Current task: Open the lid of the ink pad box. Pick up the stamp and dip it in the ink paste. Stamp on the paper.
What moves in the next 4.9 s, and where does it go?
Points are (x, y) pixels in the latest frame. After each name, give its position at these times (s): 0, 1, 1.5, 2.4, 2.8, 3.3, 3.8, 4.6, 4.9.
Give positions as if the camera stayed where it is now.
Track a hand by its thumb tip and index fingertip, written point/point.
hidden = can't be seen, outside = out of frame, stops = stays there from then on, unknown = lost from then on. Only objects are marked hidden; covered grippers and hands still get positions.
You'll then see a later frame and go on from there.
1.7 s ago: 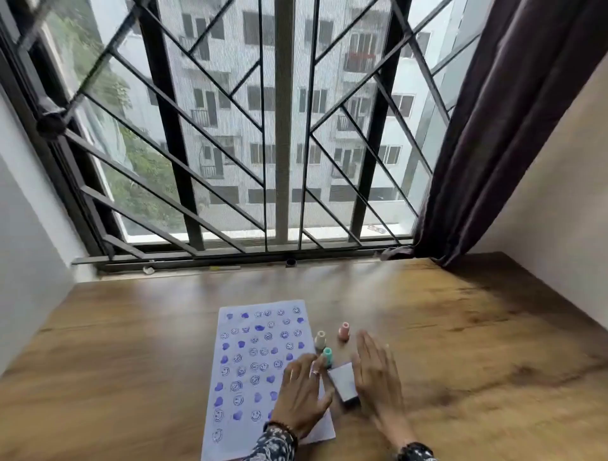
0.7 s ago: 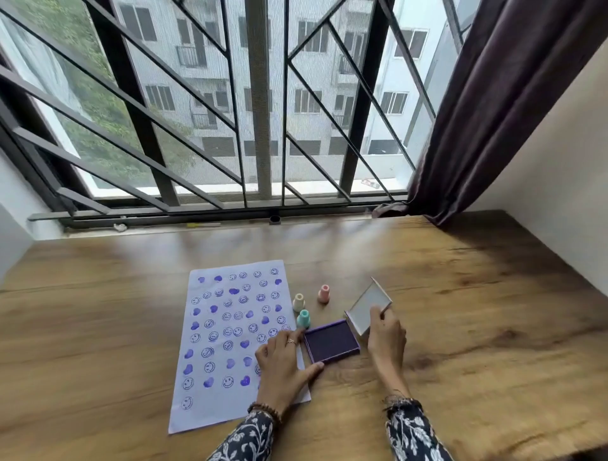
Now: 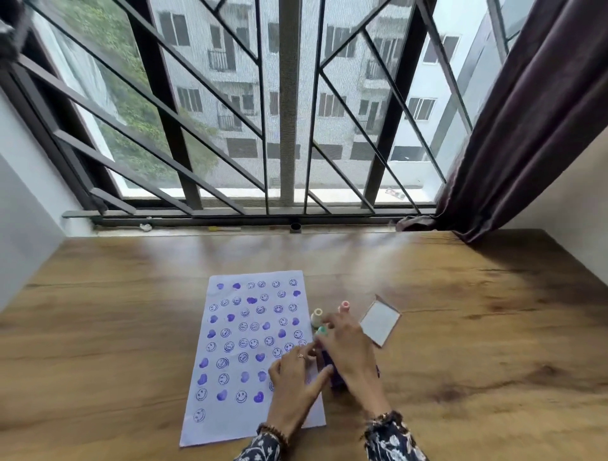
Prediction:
teal stamp: (322, 332) (360, 350) (336, 363) (333, 360) (266, 392) (215, 427) (213, 421) (246, 386) (323, 350)
left hand: (332, 361)/(322, 340) (325, 336)/(325, 317) (333, 383)/(327, 341) (335, 389)/(326, 335) (208, 397)/(222, 348) (199, 416)/(211, 350) (198, 415)/(210, 349) (200, 405)/(214, 351) (259, 359)/(266, 342)
right hand: (317, 330)/(321, 321) (362, 347)/(358, 343) (323, 382)/(329, 373) (331, 353)/(332, 346) (249, 392)/(258, 384) (185, 452)/(193, 433) (205, 403)/(213, 395) (239, 380)/(240, 381) (322, 345)/(315, 342)

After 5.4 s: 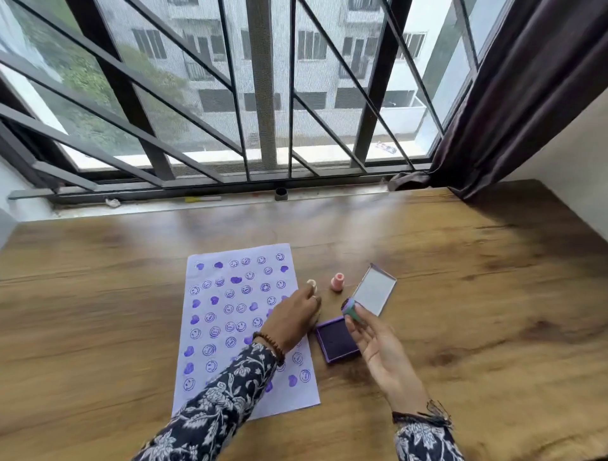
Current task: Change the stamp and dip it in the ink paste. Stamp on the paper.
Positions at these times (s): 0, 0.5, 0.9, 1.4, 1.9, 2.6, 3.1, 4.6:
teal stamp: (351, 310) (335, 305) (331, 303) stops
cream stamp: (311, 286) (311, 286) (311, 286) (310, 287) (330, 303) (349, 341) (333, 342) (220, 413)
cream stamp cap with orange sticker: hidden hidden hidden hidden (320, 304) (308, 338) (310, 339) (191, 374)
left hand: (319, 305)/(315, 304) (321, 307)/(328, 301) (326, 311)/(328, 297) (312, 293)/(310, 284) (326, 310)/(320, 291) (312, 343)/(318, 312) (317, 343)/(317, 302) (202, 381)/(212, 355)
right hand: (353, 308)/(351, 302) (336, 311)/(338, 298) (331, 302)/(331, 297) (329, 292)/(329, 281) (328, 300)/(324, 295) (347, 338)/(348, 337) (333, 335)/(333, 340) (214, 414)/(211, 415)

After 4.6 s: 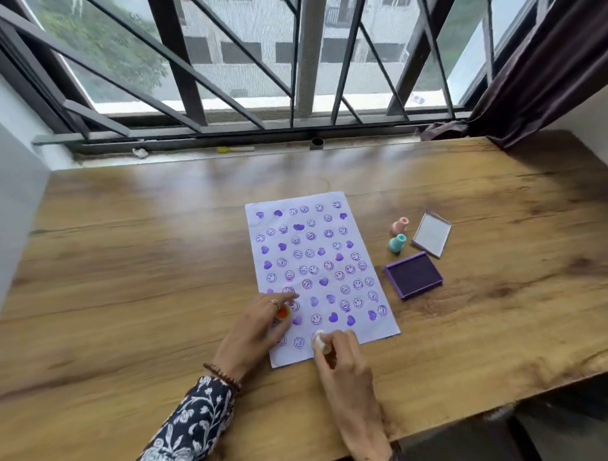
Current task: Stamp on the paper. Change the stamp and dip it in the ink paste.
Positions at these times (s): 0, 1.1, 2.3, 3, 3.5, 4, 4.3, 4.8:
cream stamp: (323, 342) (320, 327) (411, 269) (377, 236) stops
pink stamp: (400, 226) (400, 226) (400, 226) (406, 221) (436, 246) (419, 279) (413, 278) (403, 278)
cream stamp cap with orange sticker: (282, 312) (280, 310) (400, 274) hidden hidden hidden hidden hidden
pink stamp cap with yellow sticker: hidden hidden hidden hidden (429, 242) (390, 282) (397, 289) (393, 286)
left hand: (293, 317)/(299, 294) (289, 317)/(291, 292) (405, 283)/(411, 264) (382, 238)/(369, 220) (435, 252)/(437, 236) (393, 291)/(395, 272) (397, 298)/(396, 277) (393, 294)/(397, 276)
right hand: (311, 345)/(317, 343) (317, 324)/(321, 324) (409, 275)/(408, 262) (412, 214)/(404, 212) (454, 242)/(435, 240) (420, 274)/(424, 277) (417, 276)/(417, 280) (410, 268)/(406, 270)

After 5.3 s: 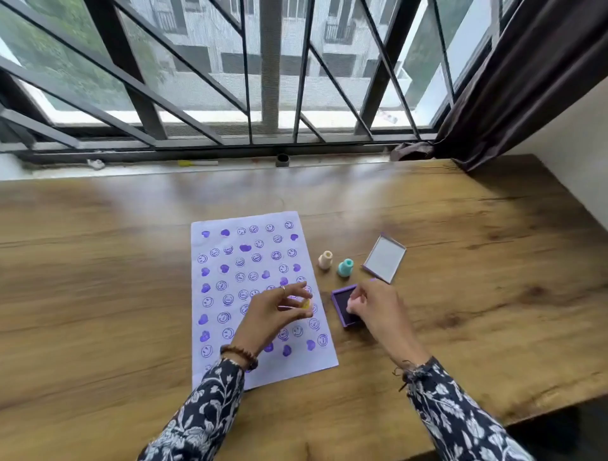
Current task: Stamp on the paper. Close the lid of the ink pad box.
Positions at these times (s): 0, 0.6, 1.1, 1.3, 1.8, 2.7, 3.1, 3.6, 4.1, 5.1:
white ink pad lid: (384, 259) (384, 259) (384, 259) (384, 259) (384, 259) (384, 259) (384, 259) (384, 259) (379, 260) (359, 296)
pink stamp: (354, 304) (259, 370) (260, 364) (256, 365) (289, 338) (342, 316) (354, 304) (351, 239) (343, 241) (343, 241)
pink stamp cap with yellow sticker: (306, 304) (231, 341) (232, 342) (231, 342) (232, 320) (319, 310) (342, 304) hidden hidden hidden
left hand: (309, 314)/(312, 293) (237, 352)/(242, 333) (235, 351)/(241, 331) (234, 350)/(239, 331) (236, 331)/(236, 315) (324, 323)/(322, 313) (343, 313)/(341, 303) (354, 322)/(340, 270) (351, 326)/(335, 281) (346, 320)/(334, 277)
right hand: (355, 304)/(352, 304) (248, 383)/(253, 379) (269, 365)/(272, 358) (268, 354)/(265, 351) (292, 335)/(289, 331) (343, 321)/(337, 308) (351, 307)/(354, 298) (353, 236)/(345, 224) (393, 233)/(387, 227) (344, 327)/(338, 319)

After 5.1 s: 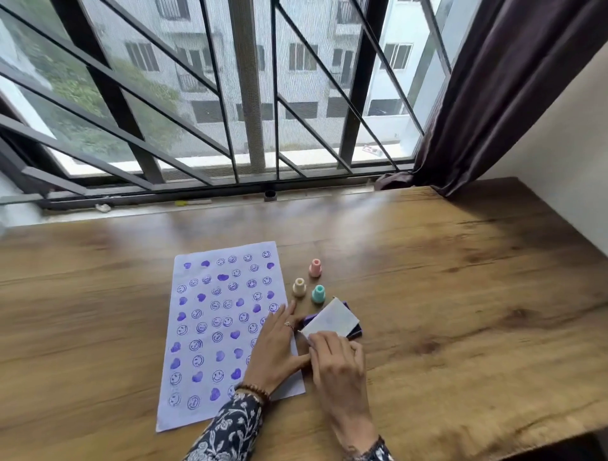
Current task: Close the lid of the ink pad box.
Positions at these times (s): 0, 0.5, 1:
right hand: (312, 353)/(307, 345) (310, 337)/(334, 314) (309, 340)/(345, 315)

